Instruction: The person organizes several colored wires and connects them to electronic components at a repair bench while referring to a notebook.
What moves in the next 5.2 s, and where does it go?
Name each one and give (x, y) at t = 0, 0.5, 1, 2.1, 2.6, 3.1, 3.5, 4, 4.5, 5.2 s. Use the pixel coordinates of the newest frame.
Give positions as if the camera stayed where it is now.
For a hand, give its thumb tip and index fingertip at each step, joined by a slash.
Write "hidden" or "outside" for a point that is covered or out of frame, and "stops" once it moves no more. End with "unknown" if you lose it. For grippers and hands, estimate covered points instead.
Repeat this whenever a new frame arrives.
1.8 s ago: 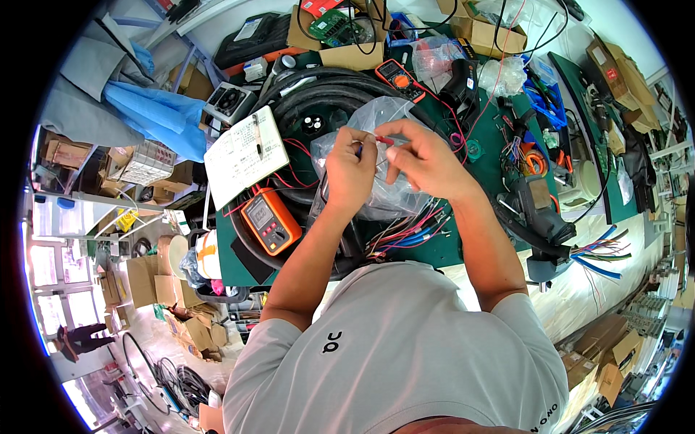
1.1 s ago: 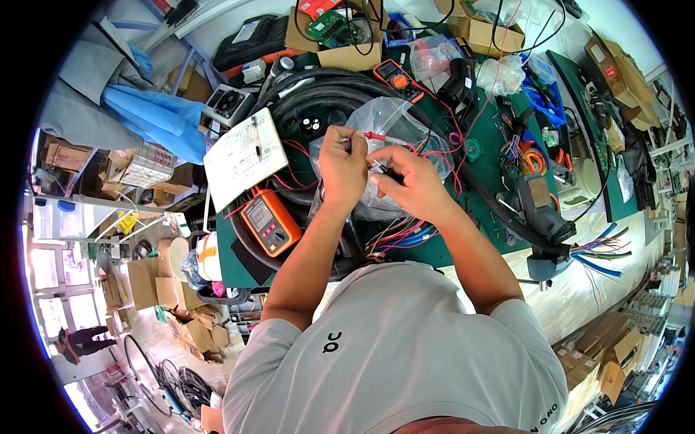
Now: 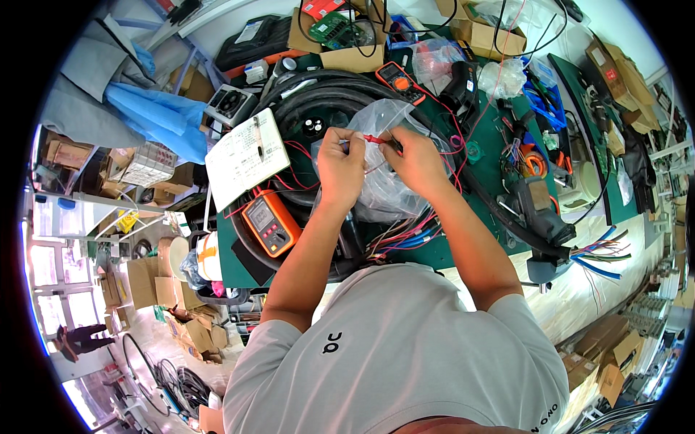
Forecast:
red and gray test probe: (383, 142) (385, 144) (398, 138) (398, 145) (389, 170) (381, 169) (384, 160) (384, 151) (378, 155) (382, 150)
black and gray test probe: (395, 150) (394, 151) (407, 139) (406, 149) (396, 175) (397, 175) (415, 169) (389, 195) (385, 174) (384, 172)
left hand: (360, 132)/(358, 137) (357, 115)/(354, 121) (308, 112)/(295, 109) (374, 149)/(375, 153) (369, 156)/(371, 156) (366, 151)/(367, 158) (351, 140)/(353, 146) (347, 139)/(349, 146) (356, 144)/(357, 151) (361, 144)/(364, 146)
right hand: (385, 148)/(388, 134) (373, 150)/(378, 144) (384, 137)/(390, 140) (385, 145)/(391, 148) (383, 180)/(394, 176) (382, 175)/(389, 173) (419, 165)/(414, 158) (385, 167)/(375, 159) (381, 170)/(376, 157) (379, 166)/(374, 149)

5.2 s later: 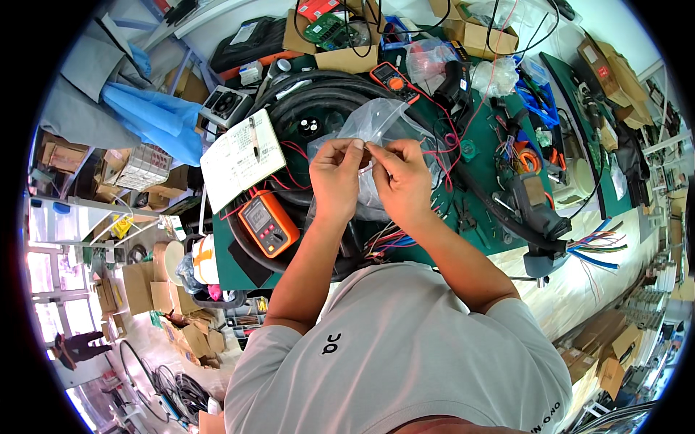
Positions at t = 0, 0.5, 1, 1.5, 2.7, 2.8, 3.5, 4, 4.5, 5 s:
red and gray test probe: (379, 147) (382, 143) (383, 143) (377, 145) (368, 147) (370, 147) (318, 136) (317, 142) (320, 144) (312, 147)
black and gray test probe: (382, 169) (384, 169) (382, 164) (382, 164) (380, 166) (380, 165) (319, 150) (317, 160) (320, 164) (308, 168)
left hand: (359, 142)/(361, 143) (359, 139)/(359, 142) (361, 143)/(361, 145) (355, 141)/(357, 142) (354, 142)/(353, 145) (355, 142)/(353, 145) (285, 136)/(287, 138) (283, 144)/(284, 145) (288, 146)/(290, 150) (281, 150)/(284, 149)
right hand: (376, 163)/(371, 146) (371, 162)/(367, 148) (370, 159)/(369, 147) (371, 159)/(373, 150) (367, 165)/(374, 157) (368, 165)/(375, 157) (455, 236)/(455, 234) (458, 225)/(457, 225) (438, 196)/(437, 193) (460, 178)/(459, 172)

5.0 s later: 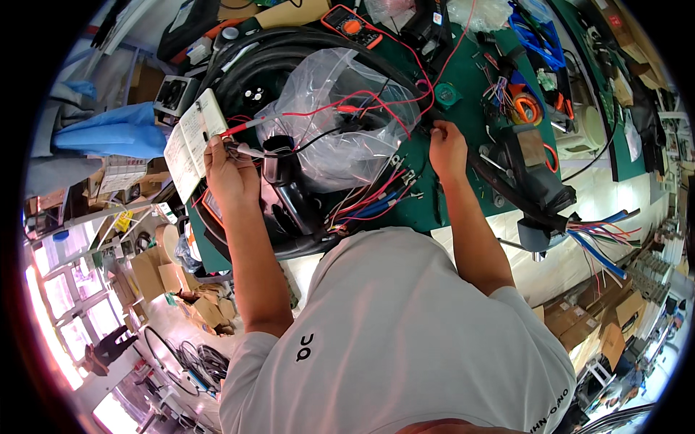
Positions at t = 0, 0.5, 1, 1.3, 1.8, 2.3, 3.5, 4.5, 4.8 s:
red and gray test probe: (245, 126) (241, 131) (250, 137) (256, 142) (265, 160) (272, 165) (279, 165) (263, 167) (267, 167)
black and gray test probe: (245, 150) (235, 158) (243, 169) (247, 177) (256, 199) (261, 201) (271, 205) (252, 207) (254, 208)
black electronic component with thin wires: (357, 120) (357, 120) (357, 120) (357, 120) (357, 120) (354, 120) (365, 112) (329, 116) (333, 110)
left hand: (212, 139)/(216, 137) (211, 143)/(214, 141) (216, 146)/(222, 144) (221, 149)/(227, 148) (223, 160)/(228, 157) (228, 163)/(233, 161) (239, 165)/(243, 164) (223, 168)/(231, 162) (226, 167)/(234, 160)
right hand: (436, 130)/(435, 123) (444, 141)/(447, 141) (437, 149)/(444, 152) (450, 135)/(457, 130) (364, 103)/(354, 101) (376, 125)/(361, 112) (380, 126)/(372, 112) (350, 115)/(325, 105) (359, 104)/(337, 94)

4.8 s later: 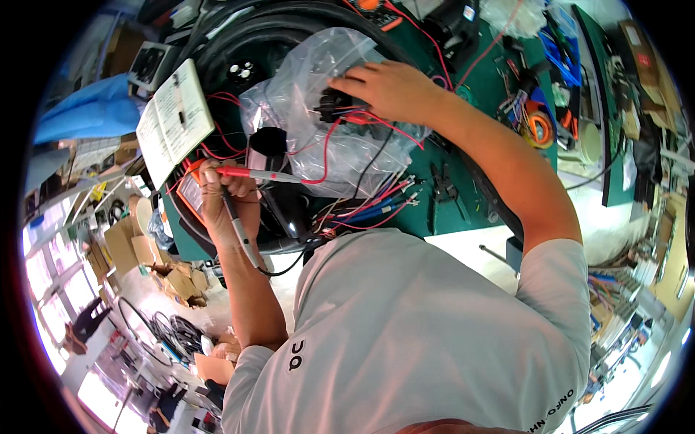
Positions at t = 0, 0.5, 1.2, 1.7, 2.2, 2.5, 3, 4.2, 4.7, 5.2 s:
red and gray test probe: (253, 174) (257, 166) (268, 162) (276, 170) (273, 172) (262, 160) (265, 164) (286, 155) (281, 153) (289, 159)
black and gray test probe: (238, 224) (239, 215) (256, 208) (263, 218) (259, 218) (255, 207) (261, 211) (277, 195) (273, 189) (282, 199)
slim black tool with metal tip: (499, 182) (499, 182) (474, 166) (479, 143) (545, 89) outside hidden (494, 58) (474, 124) (475, 130)
left hand: (205, 173)/(214, 164) (207, 166)/(215, 160) (221, 158)/(227, 158) (226, 165)/(234, 164) (226, 168)/(230, 173) (219, 160)/(224, 164) (224, 165)/(229, 171) (243, 155)/(248, 159) (239, 156)/(243, 160) (246, 161)/(250, 162)
right hand: (366, 97)/(341, 82) (448, 138)/(450, 133) (467, 169)/(472, 161) (472, 156)/(480, 142) (537, 92)/(533, 89) outside unknown

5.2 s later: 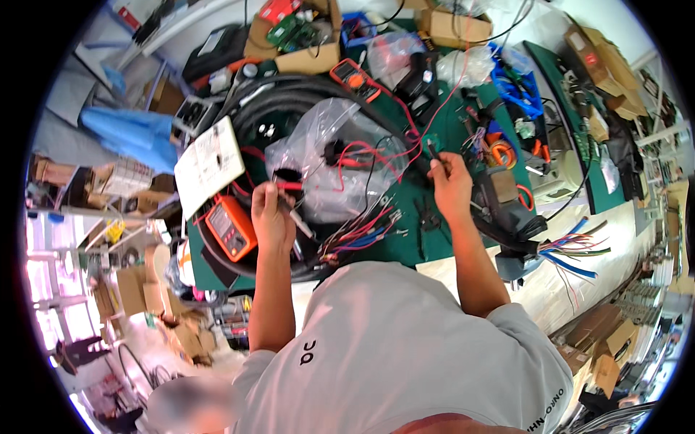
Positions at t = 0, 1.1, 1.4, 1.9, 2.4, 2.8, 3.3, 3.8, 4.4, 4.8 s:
slim black tool with metal tip: (437, 156) (380, 155) (387, 147) (376, 153) (360, 146) stops
right hand: (435, 162)/(440, 157) (376, 158)/(379, 150) (385, 154)/(390, 147) (375, 157)/(379, 150) (357, 151)/(362, 143) stops

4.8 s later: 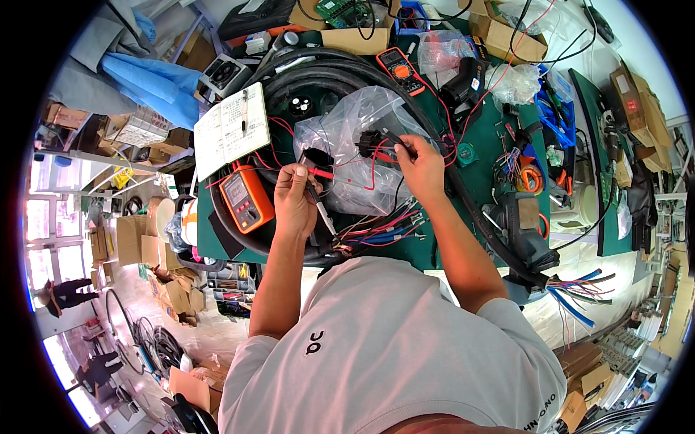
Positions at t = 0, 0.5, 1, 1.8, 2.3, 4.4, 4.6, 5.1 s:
slim black tool with metal tip: (400, 142) (399, 138) (396, 144) (394, 144) (395, 142) (494, 166) (493, 170) hidden
right hand: (398, 147)/(403, 139) (398, 146)/(403, 137) (393, 149)/(399, 140) (391, 150)/(395, 141) (391, 149)/(397, 140) (492, 167)/(498, 171) (490, 168)/(499, 168) (333, 214)/(352, 167)

